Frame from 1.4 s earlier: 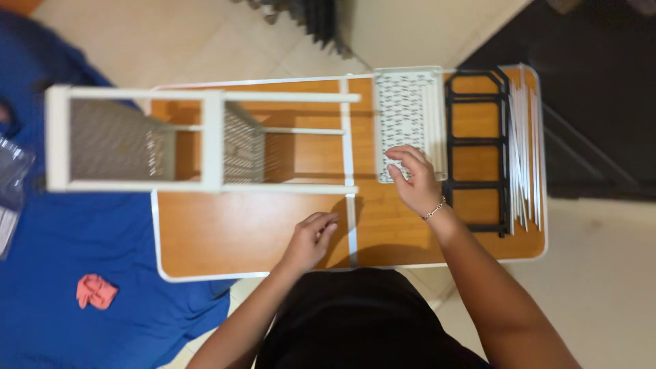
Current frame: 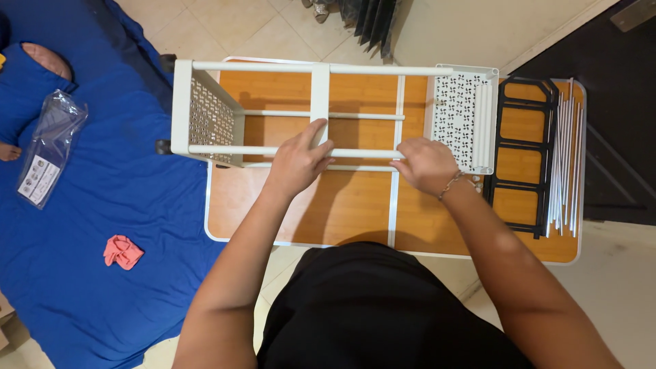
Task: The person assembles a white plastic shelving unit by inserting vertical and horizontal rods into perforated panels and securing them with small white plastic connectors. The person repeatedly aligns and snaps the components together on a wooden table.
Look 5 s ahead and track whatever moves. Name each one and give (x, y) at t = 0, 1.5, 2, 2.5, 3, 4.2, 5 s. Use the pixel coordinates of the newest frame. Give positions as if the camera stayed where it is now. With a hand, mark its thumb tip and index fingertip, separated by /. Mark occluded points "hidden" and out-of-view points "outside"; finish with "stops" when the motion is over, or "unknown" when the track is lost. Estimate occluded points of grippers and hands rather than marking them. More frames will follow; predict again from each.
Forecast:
white wheeled shelving cart: (251, 115) (253, 103) (250, 105) (263, 100) (269, 97) (240, 131) (231, 132)
white plastic rod: (379, 155) (375, 159) (430, 130) (443, 116) (438, 122) hidden (430, 130)
white plastic rod: (391, 71) (391, 71) (391, 71) (391, 71) (391, 71) (382, 80) (360, 101)
left hand: (333, 159)/(331, 145) (329, 160)/(329, 134) (323, 162)/(323, 134) (323, 156)/(325, 129) (401, 151)/(396, 112) (344, 107)/(331, 64) (313, 103)/(312, 81)
right hand: (393, 163)/(401, 151) (398, 162)/(406, 171) (447, 160)/(444, 153) (439, 144)/(442, 140) (435, 148)/(439, 143) (413, 100)/(424, 69) (386, 99)/(397, 106)

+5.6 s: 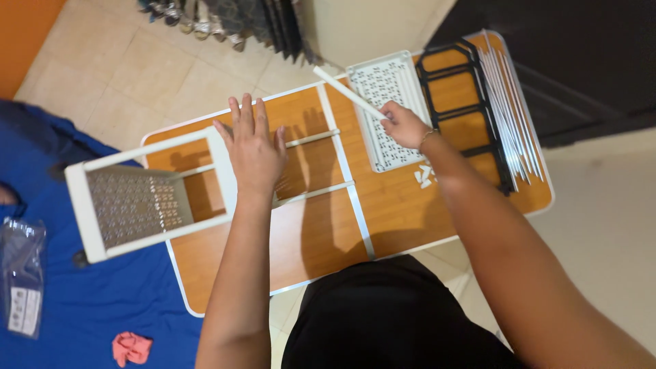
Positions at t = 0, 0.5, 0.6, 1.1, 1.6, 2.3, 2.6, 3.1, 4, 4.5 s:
white wheeled shelving cart: (164, 193) (170, 184) (170, 184) (170, 184) (170, 184) (170, 184) (177, 163) (207, 148) (204, 168) (203, 169)
white plastic rod: (354, 96) (388, 107) (387, 111) (377, 109) (373, 111) (373, 121) stops
left hand: (282, 131)/(260, 102) (330, 145)/(309, 119) (330, 148)/(310, 121) (333, 156)/(313, 130) (340, 162)/(323, 132) (294, 215)/(291, 193) (283, 216)/(282, 202) (287, 210)/(268, 181) (282, 211)/(277, 191) (283, 211)/(277, 193)
right hand: (382, 122)/(382, 116) (394, 133)/(397, 130) (392, 137)/(396, 135) (383, 138)/(389, 133) (375, 157)/(378, 146) (331, 188)/(324, 184) (342, 199)/(336, 194) (335, 197)/(332, 192) (340, 191)/(347, 185) (340, 190)/(349, 189)

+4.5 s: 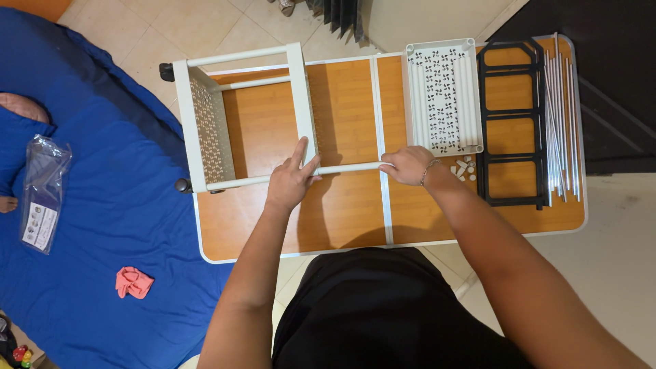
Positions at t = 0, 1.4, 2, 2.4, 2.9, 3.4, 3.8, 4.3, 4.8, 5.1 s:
white wheeled shelving cart: (246, 120) (246, 117) (246, 117) (246, 117) (246, 117) (246, 117) (238, 111) (234, 121) (235, 118) (238, 107)
white plastic rod: (364, 166) (447, 109) (460, 91) (452, 83) (454, 82) (439, 85) stops
white plastic rod: (357, 103) (357, 103) (357, 103) (357, 103) (357, 103) (357, 155) (353, 164) (365, 171) (376, 147) (380, 127)
left hand: (320, 178)/(318, 157) (368, 156)/(360, 126) (411, 130)/(405, 104) (416, 136)/(407, 114) (404, 138)/(389, 118) (334, 189)/(341, 164) (323, 193)/(327, 170) (318, 181)/(323, 167) (330, 161)/(323, 141) (332, 147)/(326, 132)
right hand: (382, 166)/(390, 167) (437, 148)/(441, 139) (434, 136)/(441, 131) (427, 131)/(432, 122) (432, 133)/(446, 120) (381, 167)/(374, 153) (383, 165)/(372, 159) (391, 168)/(384, 164) (413, 146)/(409, 141) (402, 132)/(415, 125)

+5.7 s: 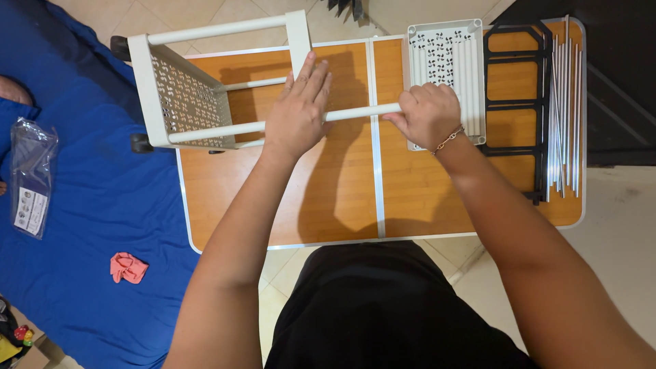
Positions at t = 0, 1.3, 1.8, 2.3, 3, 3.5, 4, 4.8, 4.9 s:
white wheeled shelving cart: (226, 84) (227, 90) (223, 94) (216, 99) (216, 99) (216, 99) (216, 99) (217, 107) (226, 109)
white plastic rod: (374, 111) (391, 111) (413, 116) (421, 92) (422, 99) stops
left hand: (325, 115)/(329, 75) (342, 126)/(326, 116) (354, 106)/(363, 92) (405, 53)/(403, 41) (413, 63)/(422, 50) (410, 62)/(415, 54) (391, 114)/(392, 91) (254, 152)/(255, 138) (264, 154)/(266, 142)
right hand: (385, 119)/(408, 112) (418, 115)/(430, 116) (445, 131)/(442, 118) (433, 137)/(440, 125) (420, 135)/(427, 126) (424, 132)/(426, 123) (395, 136)/(399, 119) (299, 150)/(301, 146) (311, 149)/(314, 145)

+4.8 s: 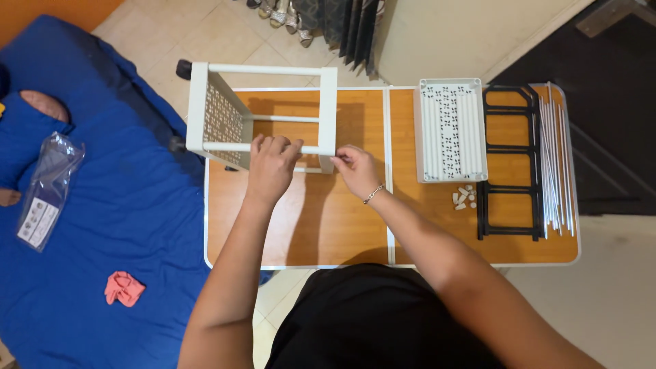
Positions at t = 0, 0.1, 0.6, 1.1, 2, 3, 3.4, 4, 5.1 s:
white wheeled shelving cart: (264, 116) (272, 118) (328, 135) (334, 136) (332, 136) (332, 137) (331, 144) stops
left hand: (299, 154)/(301, 141) (308, 156)/(311, 145) (363, 176)/(374, 165) (379, 175)/(379, 168) (393, 178)/(385, 170) (389, 184)/(382, 172) (379, 109)/(378, 84) (385, 111)/(379, 105) (388, 110)/(377, 105)
right hand: (332, 158)/(334, 155) (343, 158)/(345, 155) (401, 179)/(400, 175) (399, 161)/(399, 161) (398, 161)/(394, 164) (399, 168)/(399, 176) (404, 101)/(406, 97) (401, 102)/(397, 93) (400, 102)/(397, 93)

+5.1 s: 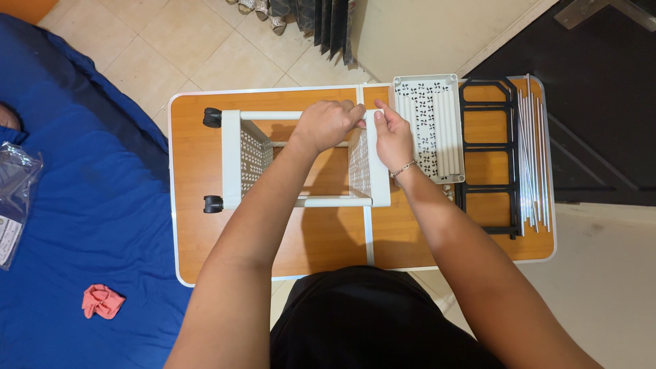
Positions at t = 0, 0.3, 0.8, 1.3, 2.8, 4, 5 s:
white wheeled shelving cart: (305, 159) (301, 160) (303, 161) (307, 161) (305, 164) (305, 147) (309, 146)
left hand: (363, 123)/(352, 118) (363, 124)/(346, 119) (353, 149)/(344, 108) (307, 214)/(292, 208) (315, 128)/(305, 102) (360, 210)/(353, 195) (359, 211)/(355, 191)
right hand: (376, 112)/(374, 101) (376, 114)/(372, 109) (393, 122)/(390, 110) (373, 213)/(390, 216) (374, 146)/(371, 152) (369, 195)/(370, 202) (370, 197)/(369, 201)

